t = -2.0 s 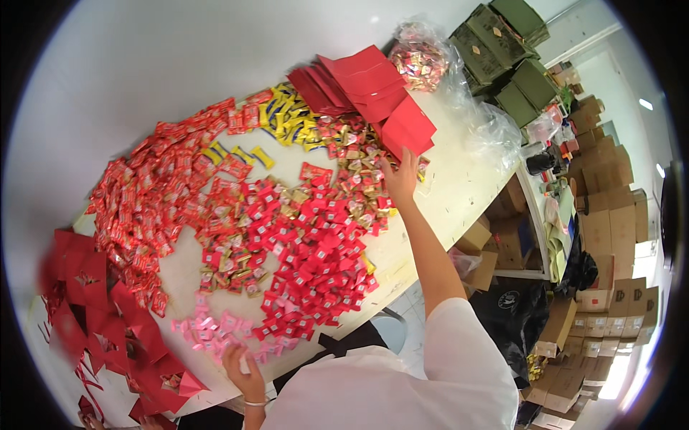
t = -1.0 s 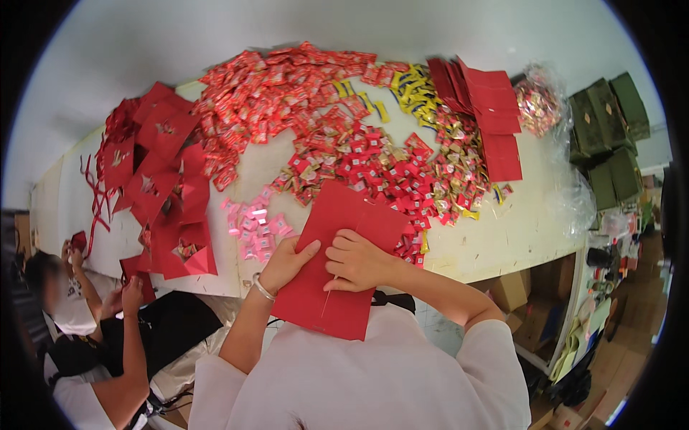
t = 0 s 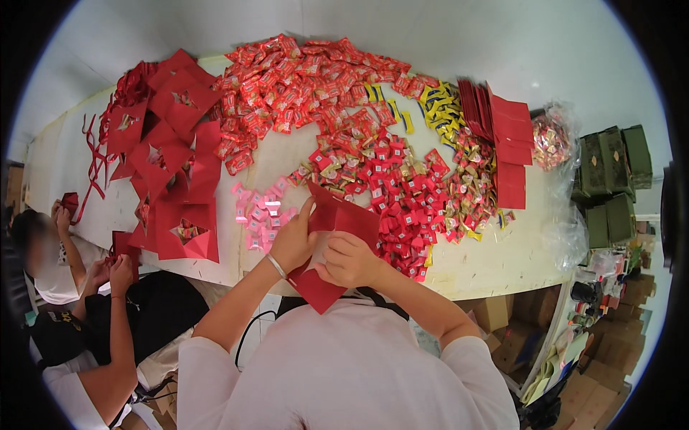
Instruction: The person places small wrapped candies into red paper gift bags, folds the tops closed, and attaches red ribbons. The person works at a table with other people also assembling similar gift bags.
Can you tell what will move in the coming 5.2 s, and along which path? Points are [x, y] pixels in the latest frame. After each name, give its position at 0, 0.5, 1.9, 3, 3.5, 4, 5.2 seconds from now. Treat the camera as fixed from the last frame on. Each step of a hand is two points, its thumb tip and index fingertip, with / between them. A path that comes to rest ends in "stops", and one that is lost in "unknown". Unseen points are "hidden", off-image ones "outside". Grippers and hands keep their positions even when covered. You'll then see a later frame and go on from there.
red paper gift bag: [332, 245] [318, 248] [328, 195] [347, 227] [341, 210] [330, 208] [351, 201]
bunch of red snack packets: hidden hidden [341, 190] [349, 230] [342, 212] [333, 210] [358, 193]
yellow and blue candies: hidden hidden hidden hidden [403, 122] [409, 110] [348, 204]
left hand: [311, 235]/[308, 196] [296, 261]/[293, 235] [313, 209]/[299, 186] [327, 236]/[322, 208] [321, 224]/[311, 194] [314, 223]/[302, 193] [334, 206]/[329, 182]
right hand: [319, 263]/[333, 263] [345, 243]/[352, 245] [328, 189]/[341, 170] [417, 152]/[426, 140] [403, 127]/[406, 113] [394, 112]/[402, 106] [455, 194]/[470, 183]

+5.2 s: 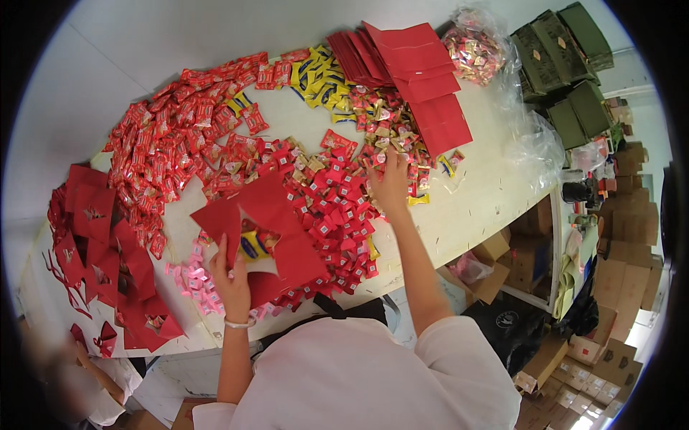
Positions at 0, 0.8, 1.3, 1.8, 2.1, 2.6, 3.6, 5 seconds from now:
red paper gift bag: [256, 241] [232, 258] [253, 245] [212, 273] [196, 308] [197, 343] [207, 267] [91, 225]
bunch of red snack packets: [259, 229] [235, 250] hidden hidden hidden hidden hidden hidden
yellow and blue candies: [254, 245] [230, 266] [253, 252] hidden hidden hidden hidden hidden
bunch of gold and red candies: [384, 158] [366, 125] [268, 233] [215, 280] [198, 314] [200, 349] [200, 266] hidden
small pink and red candies: hidden hidden hidden hidden [326, 220] [232, 264] [195, 287] hidden
left hand: [241, 255]/[226, 234] [220, 279]/[200, 260] [243, 260]/[224, 244] [202, 291]/[187, 279] [188, 329]/[173, 320] [195, 364]/[180, 356] [199, 291]/[185, 280] [181, 249]/[167, 237]
right hand: [374, 170]/[387, 150] [361, 141]/[360, 125] [265, 235]/[263, 216] [306, 234]/[304, 214] [324, 224]/[323, 214] [233, 272]/[234, 257] [216, 302]/[198, 299] [414, 155]/[427, 138]

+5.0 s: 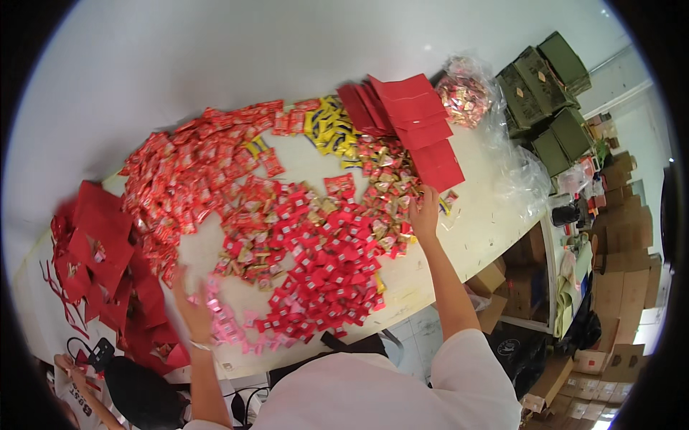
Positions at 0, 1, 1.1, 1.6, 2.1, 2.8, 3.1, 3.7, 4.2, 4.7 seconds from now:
red paper gift bag: [437, 166] [384, 200] [301, 286] [287, 338] [281, 326] [279, 336] [273, 340] [235, 300] [261, 295] [294, 324]
bunch of red snack packets: hidden hidden hidden hidden hidden hidden hidden [195, 184] [275, 305] [283, 333]
left hand: [198, 282]/[183, 269] [293, 304]/[295, 291] [273, 301]/[278, 289] [263, 339]/[253, 318] [272, 326]/[249, 292] [265, 357]/[254, 329] [266, 359]/[250, 332] [231, 320]/[215, 297] [252, 316]/[240, 288] [268, 337]/[265, 308]
right hand: [411, 198]/[422, 182] [399, 270]/[388, 253] [338, 335]/[323, 319] [282, 358]/[296, 347] [266, 356]/[276, 352] [292, 337]/[300, 333] [222, 225]/[208, 206] [196, 191]/[194, 177] [276, 321]/[265, 301] [301, 344]/[283, 326]

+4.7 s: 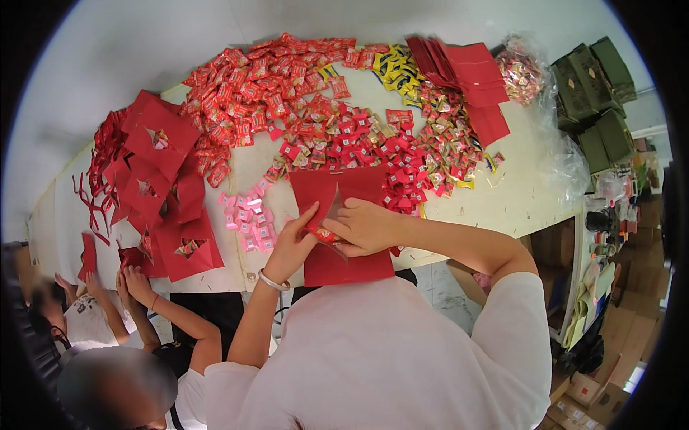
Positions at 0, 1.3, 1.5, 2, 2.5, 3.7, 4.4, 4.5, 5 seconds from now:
red paper gift bag: [340, 225] [343, 217] [343, 219] [348, 206] [350, 207] [355, 190] [358, 185] [360, 186] [300, 214]
bunch of red snack packets: [327, 231] [344, 220] [344, 221] [348, 210] [351, 211] [355, 193] hidden hidden hidden
bunch of yellow and gold candies: hidden hidden [399, 84] [372, 92] [456, 131] [441, 139] [362, 180] [364, 180] [298, 220]
left hand: [310, 234]/[314, 205] [324, 235]/[315, 204] [327, 237]/[317, 205] [330, 224]/[321, 193] [333, 222]/[326, 189] [340, 202]/[330, 172] [344, 201]/[335, 177] [345, 204]/[337, 179] [282, 236]/[270, 210]
right hand: [342, 247]/[330, 223] [393, 116]/[392, 106] [399, 99]/[394, 86] [367, 97]/[374, 90] [436, 122]/[442, 124] [438, 129]/[433, 120] [368, 197]/[368, 173] [367, 200]/[366, 177] [399, 180]/[402, 164]

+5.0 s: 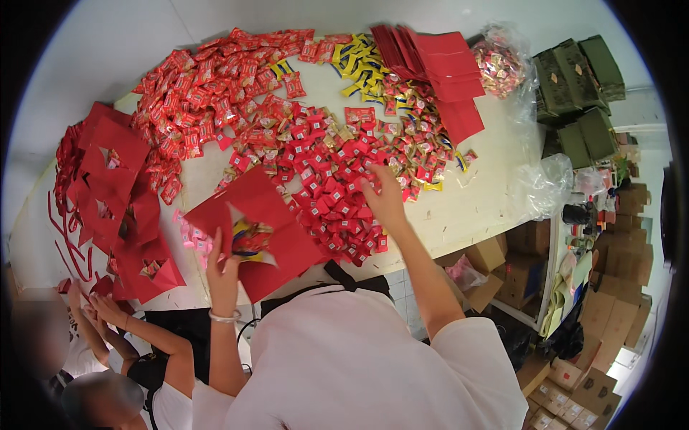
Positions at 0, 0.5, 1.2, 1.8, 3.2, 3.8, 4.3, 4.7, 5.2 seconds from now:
red paper gift bag: [253, 232] [165, 284] [187, 319] [224, 263] [95, 193] stops
red paper gift bag: [461, 118] [461, 118] [461, 118] [461, 118] [461, 118] [462, 117] [391, 173] [318, 246] [296, 231]
bunch of yellow and gold candies: [252, 239] [168, 294] [195, 325] hidden hidden hidden hidden hidden hidden
small pink and red candies: hidden [345, 180] [215, 220] [178, 285] [97, 190] hidden hidden hidden [77, 214]
left hand: [236, 258]/[222, 229] [163, 319]/[144, 300] [195, 347]/[171, 329] [218, 285]/[201, 265] [93, 196]/[91, 198] [95, 207]/[88, 203] [309, 198]/[318, 192] [294, 239]/[296, 212] [293, 242]/[276, 201]
right hand: [359, 190]/[362, 172] [359, 190]/[354, 179] [226, 216]/[236, 202] [210, 266]/[210, 252] [298, 194]/[296, 187] [437, 130]/[445, 125] [406, 234]/[403, 209] [313, 278]/[321, 257] [280, 259]/[293, 255]

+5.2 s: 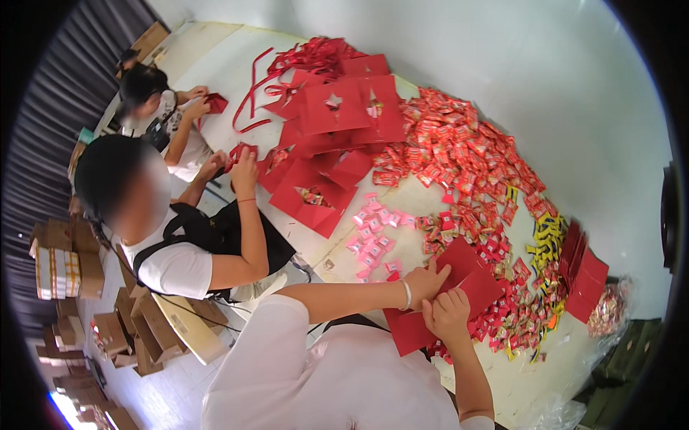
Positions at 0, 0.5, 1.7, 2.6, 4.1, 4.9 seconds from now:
red paper gift bag: [444, 296] [445, 309] [438, 273] [464, 277] [462, 287] [495, 298]
bunch of red snack packets: hidden hidden [496, 188] [460, 279] [445, 285] hidden
left hand: [427, 299]/[445, 266] [408, 294]/[424, 269] [401, 292]/[411, 262] [443, 285]/[452, 258] [421, 296]/[436, 267] [452, 302]/[466, 278]
right hand: [425, 301]/[435, 308] [435, 320]/[444, 330] [489, 190]/[506, 182] [451, 287]/[470, 276] [518, 256]/[524, 247] [476, 312]/[492, 301]

